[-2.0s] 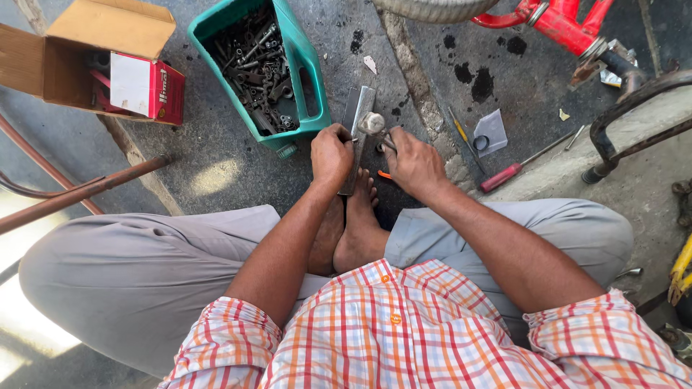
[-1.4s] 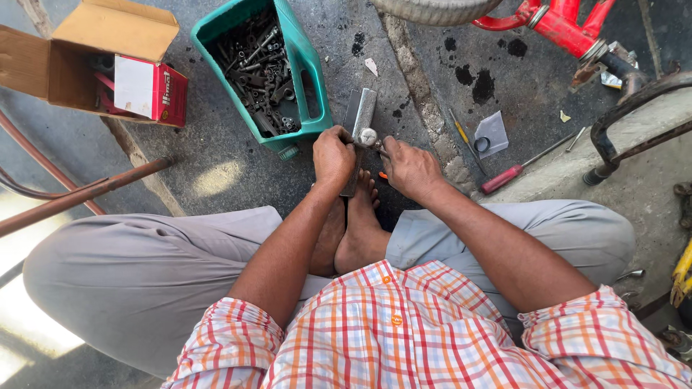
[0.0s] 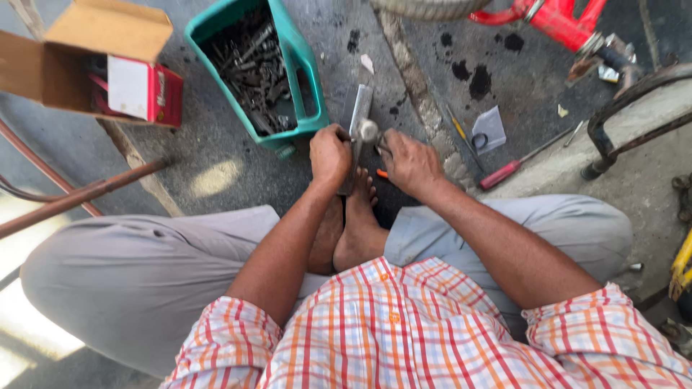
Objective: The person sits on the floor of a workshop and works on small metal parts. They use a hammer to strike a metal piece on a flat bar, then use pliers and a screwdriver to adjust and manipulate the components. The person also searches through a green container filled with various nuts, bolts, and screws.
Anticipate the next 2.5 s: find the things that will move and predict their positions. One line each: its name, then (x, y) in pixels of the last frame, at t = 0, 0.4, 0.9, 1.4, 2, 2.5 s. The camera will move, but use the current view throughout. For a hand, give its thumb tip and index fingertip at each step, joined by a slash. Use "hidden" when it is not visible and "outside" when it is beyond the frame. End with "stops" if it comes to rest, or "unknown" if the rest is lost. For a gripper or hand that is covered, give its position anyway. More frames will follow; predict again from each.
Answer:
metal hammer: (370, 133) (369, 136) (366, 132) (368, 133) (435, 111) (450, 119)
left hand: (344, 141)/(345, 138) (345, 141)/(348, 139) (346, 139)/(347, 137) (346, 139)/(347, 137) (359, 139)/(360, 134) (371, 148)/(371, 143)
right hand: (382, 156)/(389, 145) (383, 154)/(390, 143) (384, 153)/(390, 141) (383, 155)/(389, 142) (440, 127)/(447, 114) (418, 172)/(405, 167)

